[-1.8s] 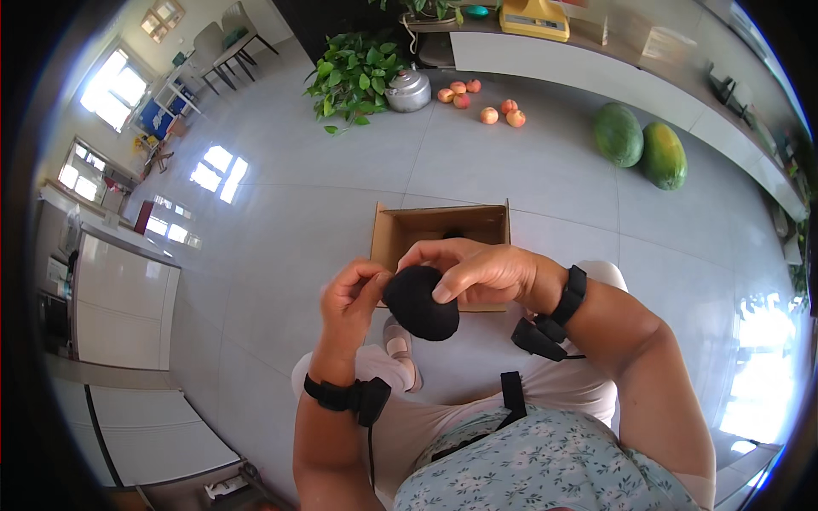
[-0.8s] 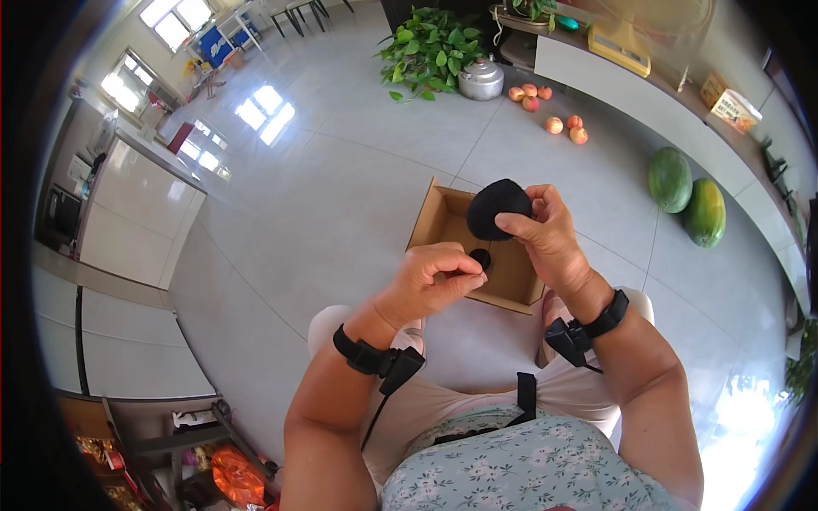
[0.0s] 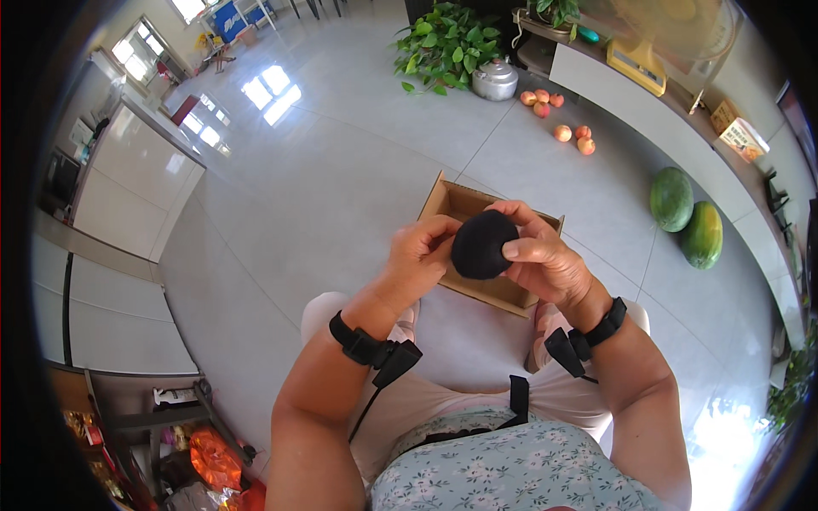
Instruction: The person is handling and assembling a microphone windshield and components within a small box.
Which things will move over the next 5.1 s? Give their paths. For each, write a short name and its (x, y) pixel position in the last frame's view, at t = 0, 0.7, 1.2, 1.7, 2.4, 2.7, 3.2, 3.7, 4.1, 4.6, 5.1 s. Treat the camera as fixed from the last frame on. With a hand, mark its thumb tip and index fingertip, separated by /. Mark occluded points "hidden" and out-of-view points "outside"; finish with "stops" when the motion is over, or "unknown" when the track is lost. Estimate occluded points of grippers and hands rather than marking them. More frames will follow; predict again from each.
large black yarn ball: (483, 245) (473, 208) (482, 199) (480, 208) (478, 211) (475, 206) (466, 199) (487, 204) (499, 199) (517, 185) (480, 227)
left hand: (459, 233)/(463, 231) (479, 228)/(478, 219) (479, 197)/(482, 194) (471, 208)/(479, 194) (468, 218)/(475, 191) (474, 217)/(477, 188) (454, 209)/(456, 211) (476, 222)/(475, 224) (483, 219)/(485, 224) (488, 246)/(490, 249) (456, 215)/(461, 212)
right hand: (506, 246)/(490, 208) (564, 231)/(567, 180) unknown

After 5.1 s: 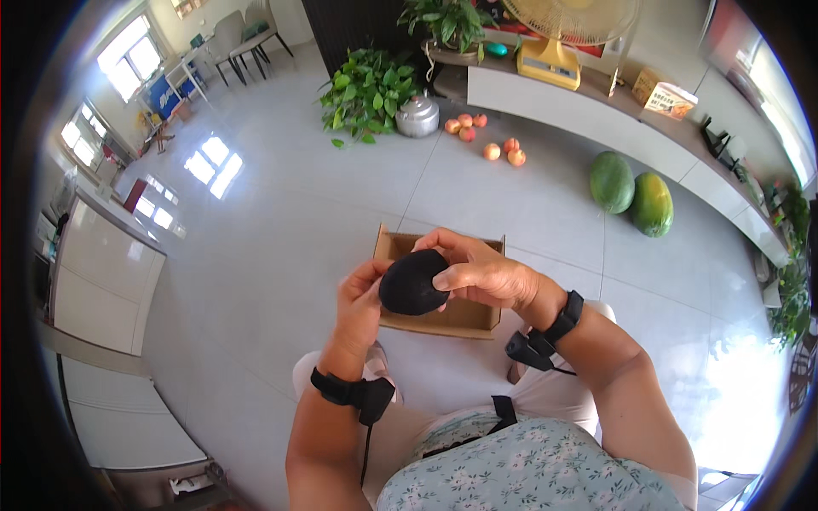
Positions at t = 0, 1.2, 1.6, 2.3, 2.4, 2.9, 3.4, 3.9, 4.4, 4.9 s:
large black yarn ball: (414, 282) (424, 296) (429, 264) (420, 298) (417, 304) (416, 296) (433, 261) (426, 273) (423, 304) (427, 266)
left hand: (394, 273)/(399, 269) (398, 282)/(401, 283) (408, 288)/(407, 290) (401, 289)/(397, 292) (395, 289)/(392, 292) (393, 285)/(392, 286) (418, 295)/(414, 295) (423, 299)/(419, 300) (406, 282)/(403, 286) (412, 284)/(411, 289)
right hand: (435, 280)/(417, 258) (446, 296)/(420, 270) (453, 271)/(431, 242) (432, 311)/(412, 278) (433, 314)/(409, 285) (442, 295)/(413, 269) (458, 271)/(431, 237) (431, 287)/(421, 250) (440, 312)/(413, 288) (446, 273)/(429, 247)

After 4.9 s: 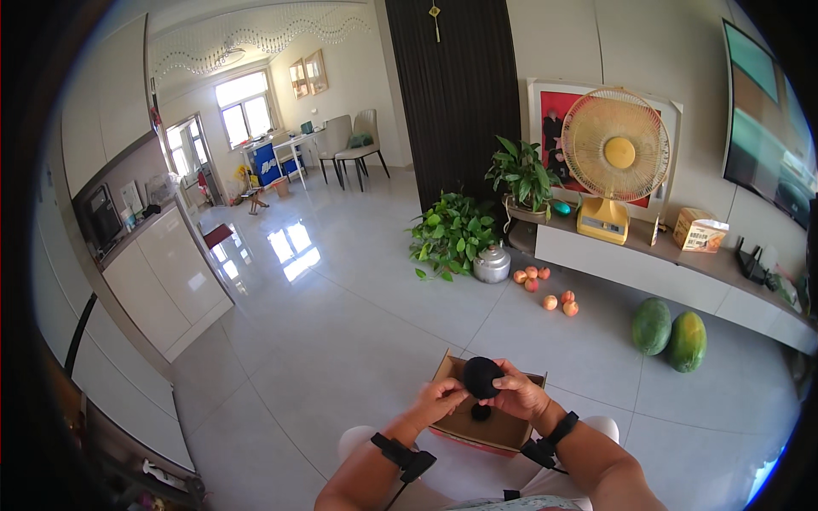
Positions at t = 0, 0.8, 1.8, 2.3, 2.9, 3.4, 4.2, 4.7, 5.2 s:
large black yarn ball: (482, 378) (473, 407) (478, 382) (481, 381) (493, 374) (473, 408) (489, 371) (479, 398) (475, 397)
right hand: (495, 384)/(486, 366) (483, 416)/(472, 393) (492, 385)/(477, 366) (491, 385)/(478, 368) (493, 380)/(496, 358) (487, 413)/(465, 392) (499, 374)/(491, 356) (487, 404)/(475, 376) (489, 397)/(472, 374)

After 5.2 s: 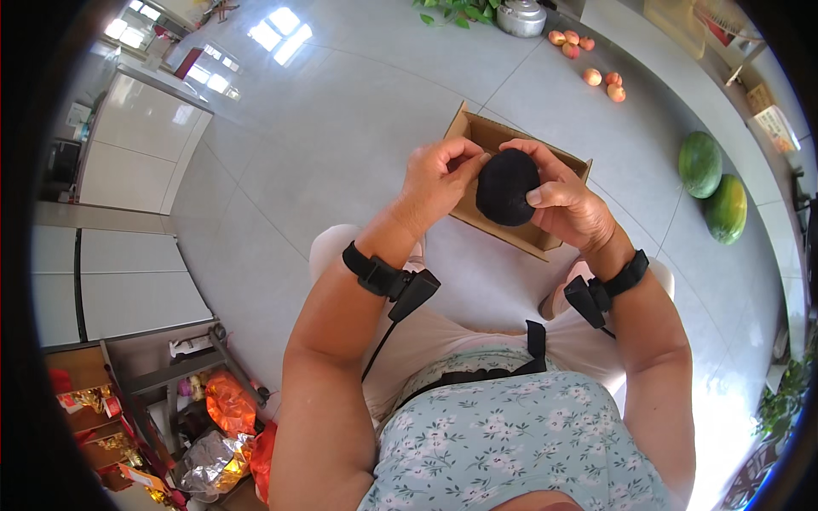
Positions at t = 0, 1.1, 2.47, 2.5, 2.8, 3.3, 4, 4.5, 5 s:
large black yarn ball: (507, 188) (499, 197) (513, 184) (512, 187) (502, 205) (514, 147) (500, 146) (515, 115) (484, 163)
left hand: (483, 158)/(483, 160) (491, 164)/(488, 164) (500, 192)/(496, 191) (499, 190)/(496, 190) (497, 167)/(493, 170) (486, 160)/(494, 148) (479, 143)/(485, 142) (482, 155)/(481, 154) (453, 125)/(454, 132)
right hand: (532, 195)/(504, 148) (513, 200)/(503, 162) (513, 187)/(515, 153) (512, 191)/(511, 157) (523, 196)/(503, 167) (545, 146)/(524, 126) (516, 136)/(493, 122) (521, 101)/(514, 107) (497, 147)/(469, 141)

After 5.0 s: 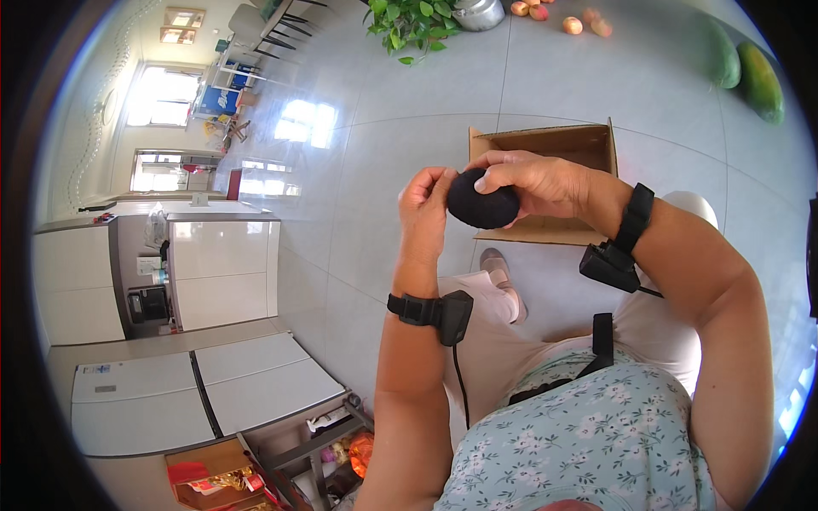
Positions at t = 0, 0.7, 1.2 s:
large black yarn ball: (483, 198) (493, 166) (482, 196)
left hand: (449, 172)/(454, 176) (488, 200)/(487, 201) (452, 175)/(457, 179)
right hand: (479, 184)/(467, 181) (487, 158)/(501, 140) (488, 179)/(474, 174)

